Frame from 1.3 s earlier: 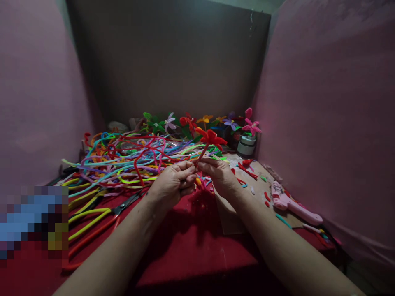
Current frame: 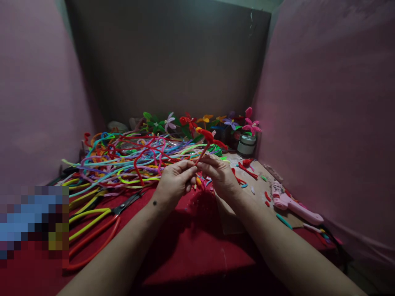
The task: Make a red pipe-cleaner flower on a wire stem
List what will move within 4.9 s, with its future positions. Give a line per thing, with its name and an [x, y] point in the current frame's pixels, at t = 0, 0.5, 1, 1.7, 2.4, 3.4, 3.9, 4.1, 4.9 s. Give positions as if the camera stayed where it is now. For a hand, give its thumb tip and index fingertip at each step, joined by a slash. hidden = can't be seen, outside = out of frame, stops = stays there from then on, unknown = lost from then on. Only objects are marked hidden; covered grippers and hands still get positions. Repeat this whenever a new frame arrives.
left hand: [199, 167]/[198, 172] [198, 169]/[203, 165] [199, 168]/[198, 170] [197, 169]/[199, 170] [199, 171]/[197, 175] [200, 169]/[197, 172] [201, 171]/[202, 173] [200, 171]/[200, 180] [201, 172]/[197, 175]

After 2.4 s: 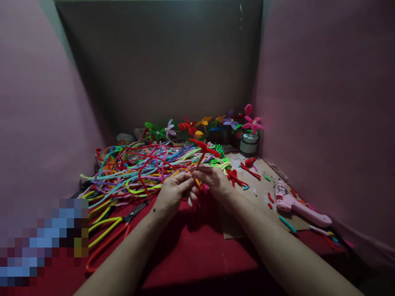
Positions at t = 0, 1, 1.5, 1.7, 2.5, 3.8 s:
red pipe-cleaner flower on wire stem: [204, 150] [204, 150] [202, 145] [200, 146] [204, 150] [218, 165]
left hand: [196, 179]/[195, 182] [196, 178]/[194, 180] [196, 181]/[197, 182] [194, 181]/[196, 189] [198, 180]/[195, 183] [219, 203]/[215, 208]
right hand: [193, 173]/[191, 172] [196, 173]/[192, 171] [196, 175]/[191, 174] [195, 176]/[191, 174] [194, 172]/[192, 173] [211, 188]/[213, 196]

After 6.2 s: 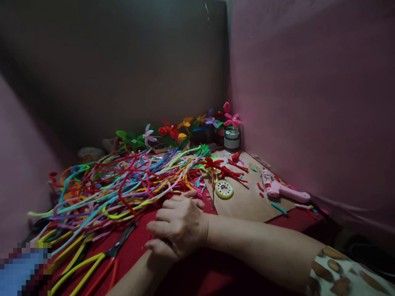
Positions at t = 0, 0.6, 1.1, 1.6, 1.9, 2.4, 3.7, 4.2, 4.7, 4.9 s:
pair of green pipe cleaners: hidden hidden hidden hidden hidden [203, 148] hidden outside [153, 180] [151, 171]
left hand: [187, 208]/[180, 230] [200, 188]/[204, 183] [195, 162]/[194, 157] [204, 166]/[197, 154] [203, 168]/[197, 157] [202, 167]/[196, 158] [200, 161]/[198, 155] [200, 159]/[198, 153] [187, 177]/[192, 179] [159, 168]/[155, 173]
right hand: [144, 255]/[155, 233] [154, 239]/[164, 233] [203, 141]/[204, 138] [202, 153]/[202, 149] [206, 151]/[206, 148] [212, 141]/[211, 142] unknown

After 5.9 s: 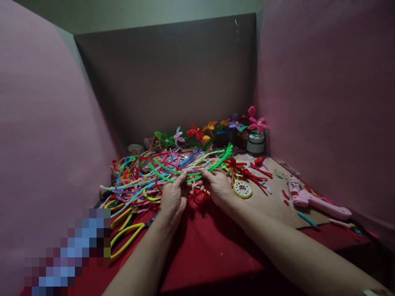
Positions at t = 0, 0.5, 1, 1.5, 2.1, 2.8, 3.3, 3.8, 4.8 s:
pair of green pipe cleaners: [190, 173] [173, 166] [200, 173] [200, 177] [195, 187] [193, 182] [197, 184] [198, 180] [196, 180]
left hand: [189, 173]/[185, 174] [152, 164]/[146, 167] [200, 181]/[197, 177] [202, 180]/[201, 179] [194, 175]/[195, 170] [186, 172]/[186, 175] [187, 172]/[185, 177] [182, 177]/[182, 176] [187, 172]/[186, 176]
right hand: [200, 169]/[200, 173] [222, 156]/[219, 163] [210, 164]/[209, 170] [206, 177]/[199, 175] [201, 193]/[193, 196] [199, 184]/[202, 180] [205, 175]/[203, 170] [200, 197]/[199, 167] [204, 176]/[201, 178]

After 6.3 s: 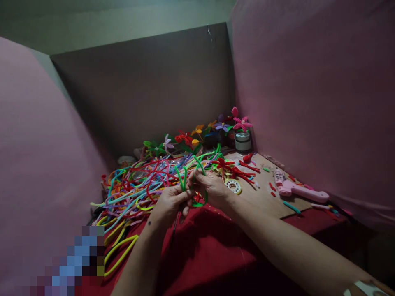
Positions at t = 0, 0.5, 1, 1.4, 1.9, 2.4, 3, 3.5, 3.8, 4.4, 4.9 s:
pair of green pipe cleaners: [191, 187] [188, 187] [190, 190] [184, 191] [172, 184] [173, 167] [176, 164] stops
left hand: [194, 191]/[192, 201] [169, 186]/[174, 182] [166, 186]/[173, 183] [159, 185]/[168, 183] [157, 159]/[162, 162] [182, 142]/[184, 146] [178, 139]/[182, 145] [177, 142]/[181, 147] [175, 139]/[179, 143] [179, 137]/[182, 141] [174, 136]/[177, 140]
right hand: [195, 172]/[192, 180] [213, 149]/[209, 165] [229, 150]/[219, 166] [238, 149]/[236, 162] [245, 157]/[240, 166] [186, 177]/[174, 173] [185, 177]/[183, 180] [186, 169]/[185, 176] [186, 171]/[185, 178] [189, 181]/[193, 189] [189, 185]/[186, 194]

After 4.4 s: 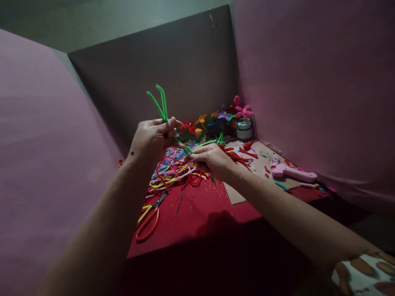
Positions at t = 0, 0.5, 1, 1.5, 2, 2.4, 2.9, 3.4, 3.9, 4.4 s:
pair of green pipe cleaners: [179, 143] [177, 144] [175, 144] [167, 137] [158, 138] [165, 147] [177, 156] [177, 168] [183, 160] [185, 161]
left hand: [180, 122]/[183, 125] [176, 121]/[179, 124] [177, 122]/[180, 126] [161, 113]/[165, 116] [154, 113]/[160, 119] [161, 129]/[167, 129] [180, 153]/[176, 158] [169, 153]/[164, 163] [180, 159]/[177, 161] [184, 163]/[185, 159]
right hand: [190, 158]/[192, 164] [190, 163]/[188, 169] [193, 171]/[191, 176] [200, 177]/[196, 185] [200, 152]/[195, 150] [174, 157]/[176, 162] [180, 161]/[180, 166] [181, 175]/[183, 178] [187, 164]/[187, 167] [190, 164]/[189, 167]

